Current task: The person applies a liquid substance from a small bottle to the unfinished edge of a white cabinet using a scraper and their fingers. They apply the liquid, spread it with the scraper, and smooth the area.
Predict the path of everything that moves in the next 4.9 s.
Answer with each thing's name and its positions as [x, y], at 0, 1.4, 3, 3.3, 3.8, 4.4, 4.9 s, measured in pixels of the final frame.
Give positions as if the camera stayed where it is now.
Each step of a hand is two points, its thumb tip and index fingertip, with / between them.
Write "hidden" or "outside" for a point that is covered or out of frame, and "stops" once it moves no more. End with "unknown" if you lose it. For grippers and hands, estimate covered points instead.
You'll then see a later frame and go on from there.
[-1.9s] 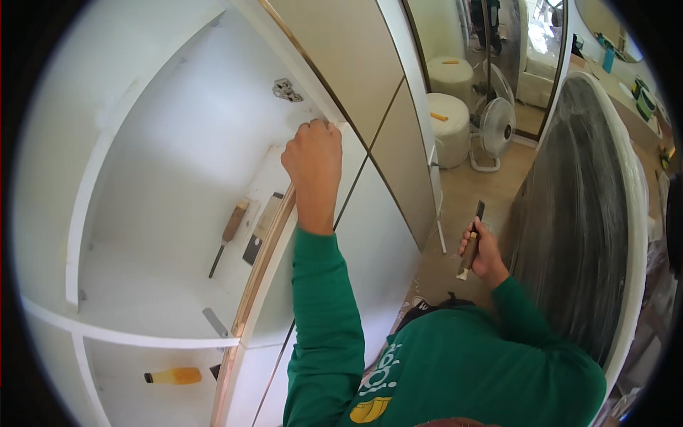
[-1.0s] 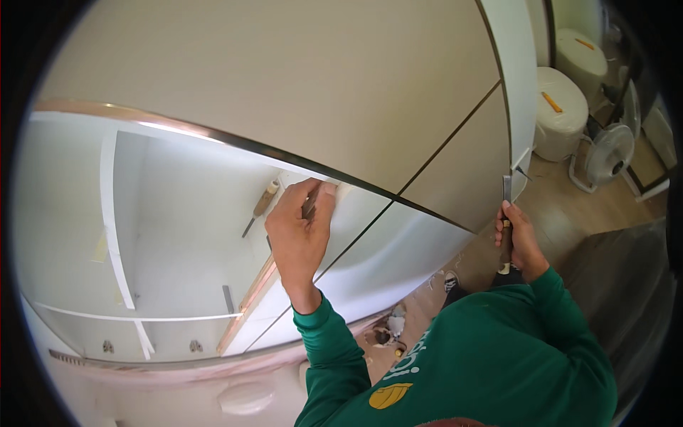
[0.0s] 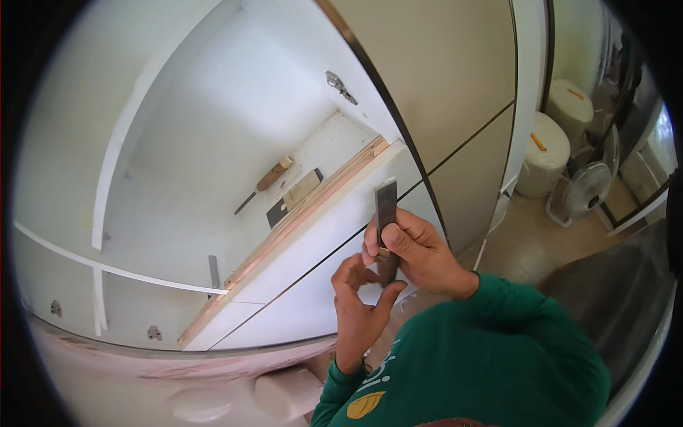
wide chisel with wooden handle: [386, 237] [332, 198] [320, 213] [318, 216] [312, 223] [323, 210] [321, 212]
left hand: [397, 282]/[356, 255] [311, 239]/[307, 231] [307, 253]/[300, 239] [303, 254]/[296, 240] [299, 251]/[291, 241] [308, 245]/[297, 233] [309, 242]/[300, 229]
right hand: [388, 225]/[372, 245] [275, 214]/[302, 213] [269, 223]/[293, 226] [269, 222]/[292, 226] [264, 222]/[287, 226] [270, 212]/[294, 215] [272, 209]/[296, 214]

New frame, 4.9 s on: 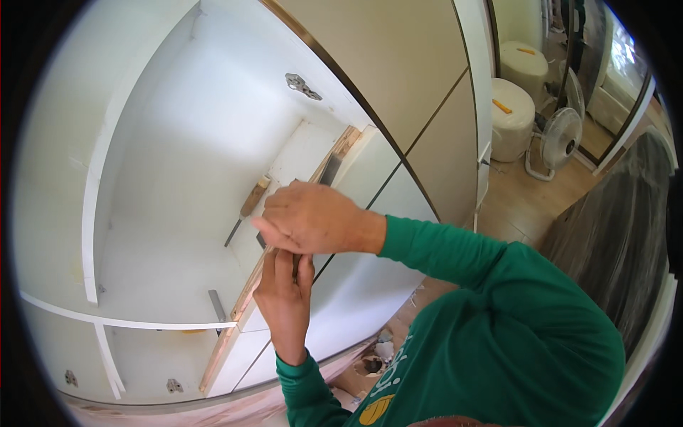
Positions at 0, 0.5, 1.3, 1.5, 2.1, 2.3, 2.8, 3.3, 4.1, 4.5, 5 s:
wide chisel with wooden handle: [311, 215] [310, 214] [321, 190] [310, 212] [309, 214] [311, 208] [308, 212] [311, 208] [322, 190] [311, 208] [314, 201]
left hand: [305, 249]/[294, 237] [306, 246]/[293, 234] [310, 234]/[296, 221] [304, 246]/[292, 236] [305, 251]/[290, 242] [307, 249]/[291, 239] [305, 246]/[292, 235] [301, 252]/[289, 239] [307, 236]/[297, 221] [307, 246]/[293, 234] [306, 249]/[292, 236]
right hand: [261, 221]/[286, 222] [263, 220]/[287, 218] [270, 195]/[290, 200] [265, 219]/[285, 216] [260, 223]/[282, 225] [260, 218]/[284, 221] [261, 220]/[284, 217] [259, 222]/[281, 224] [266, 202]/[294, 206] [264, 219]/[282, 216] [262, 215]/[289, 222]

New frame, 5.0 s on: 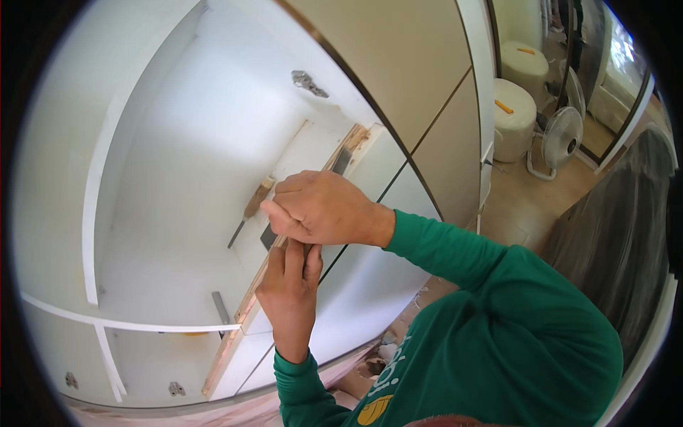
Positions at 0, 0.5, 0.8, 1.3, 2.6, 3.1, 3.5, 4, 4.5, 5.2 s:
wide chisel with wooden handle: [319, 203] [327, 198] [327, 194] [316, 209] [364, 282] [363, 309] [370, 333] [222, 222] [273, 183] [267, 190]
left hand: [310, 252]/[296, 238] [317, 243]/[302, 229] [318, 241]/[304, 227] [309, 253]/[296, 237] [359, 314]/[336, 297] [364, 335]/[348, 322] [373, 355]/[351, 342] [239, 247]/[226, 240] [274, 190]/[268, 187] [266, 340]/[259, 341]
right hand: [266, 217]/[293, 224] [269, 208]/[292, 215] [275, 202]/[298, 210] [267, 219]/[288, 227] [400, 122]/[400, 113] [385, 206]/[394, 207] [371, 216]/[368, 202] [304, 165]/[315, 160] [299, 175]/[325, 166] [300, 168]/[329, 156]

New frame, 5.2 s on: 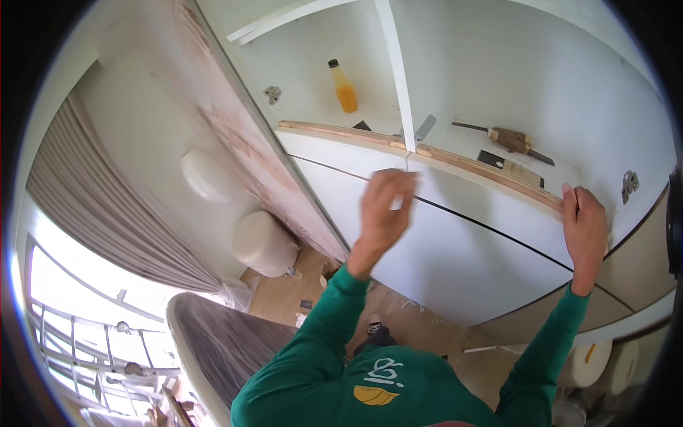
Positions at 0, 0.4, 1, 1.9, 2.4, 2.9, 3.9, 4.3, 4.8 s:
small bottle of yellow liquid with black cap: [344, 89] [344, 89] [344, 89] [344, 89] [344, 89] [319, 65] [327, 248] [278, 197] [285, 163]
left hand: [409, 182]/[413, 177] [370, 129]/[366, 114] [380, 126]/[369, 142] [381, 128]/[374, 140] [348, 76]/[326, 64] [326, 61]/[317, 57] [316, 248]/[337, 235] [295, 195]/[295, 179] [298, 163]/[296, 145]
right hand: [568, 186]/[577, 208] [574, 184]/[581, 209] [586, 191]/[587, 219] [591, 197]/[588, 220] [599, 202]/[594, 227] [585, 198]/[583, 222] [588, 199]/[583, 207] [547, 192]/[554, 187] [542, 185]/[549, 184]

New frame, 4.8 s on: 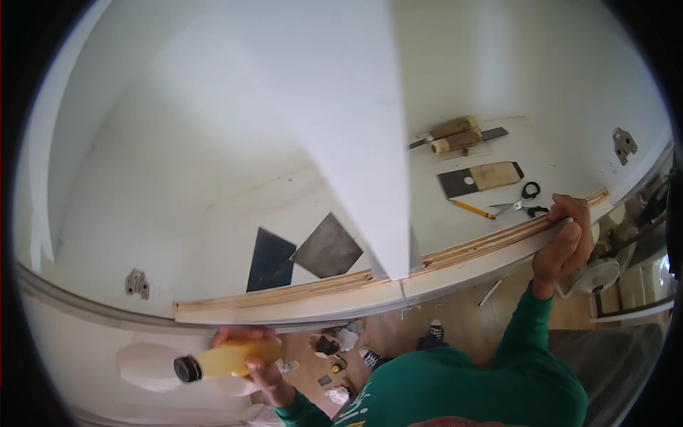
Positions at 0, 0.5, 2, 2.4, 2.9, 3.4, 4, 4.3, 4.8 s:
small bottle of yellow liquid with black cap: [229, 359] [223, 372] [237, 372] [225, 366] [200, 347] [204, 355] [190, 335] [182, 331] [176, 334]
dark blue flat scraper: [271, 262] [271, 262] [279, 269] [286, 299] [333, 333] [346, 364] [293, 305] [282, 322] [288, 309]
left hand: [250, 361]/[219, 326] [239, 382]/[214, 343] [251, 391]/[233, 367] [242, 385]/[219, 362] [206, 358]/[180, 341] [209, 365]/[187, 343] [202, 352]/[180, 330] [189, 348]/[170, 326] [176, 350]/[155, 326]
right hand: [577, 224]/[559, 195] [274, 265]/[283, 246] [275, 284]/[287, 233] [294, 318]/[304, 293] [349, 324]/[345, 310] [347, 374]/[349, 338] [330, 324]/[301, 293] [327, 326]/[282, 320] [326, 317]/[289, 320]

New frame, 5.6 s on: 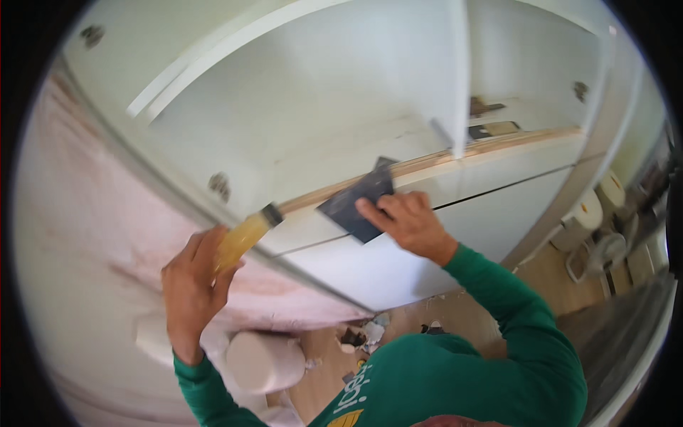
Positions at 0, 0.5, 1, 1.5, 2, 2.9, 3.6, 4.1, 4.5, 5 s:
small bottle of yellow liquid with black cap: [243, 238] [244, 228] [254, 229] [256, 228] [255, 226] [257, 217] [257, 211] [257, 209] [264, 203] [253, 207]
dark blue flat scraper: [360, 206] [349, 218] [330, 224] [323, 215] [323, 212] [321, 218] [319, 221] [312, 219] [306, 213] [313, 211]
left hand: [234, 263]/[219, 230] [235, 251]/[222, 218] [240, 254]/[230, 218] [240, 249]/[236, 217] [241, 245]/[238, 215] [239, 233]/[237, 204] [238, 225]/[237, 197] [237, 223]/[235, 198] [240, 213]/[238, 194] [232, 216]/[225, 207]
right hand: [384, 220]/[360, 204] [374, 227]/[357, 211] [352, 228]/[335, 217] [341, 222]/[337, 215] [337, 225]/[339, 221] [342, 229]/[332, 217] [338, 228]/[336, 220] [333, 224]/[331, 219] [336, 214]/[329, 210] [342, 213]/[331, 208]

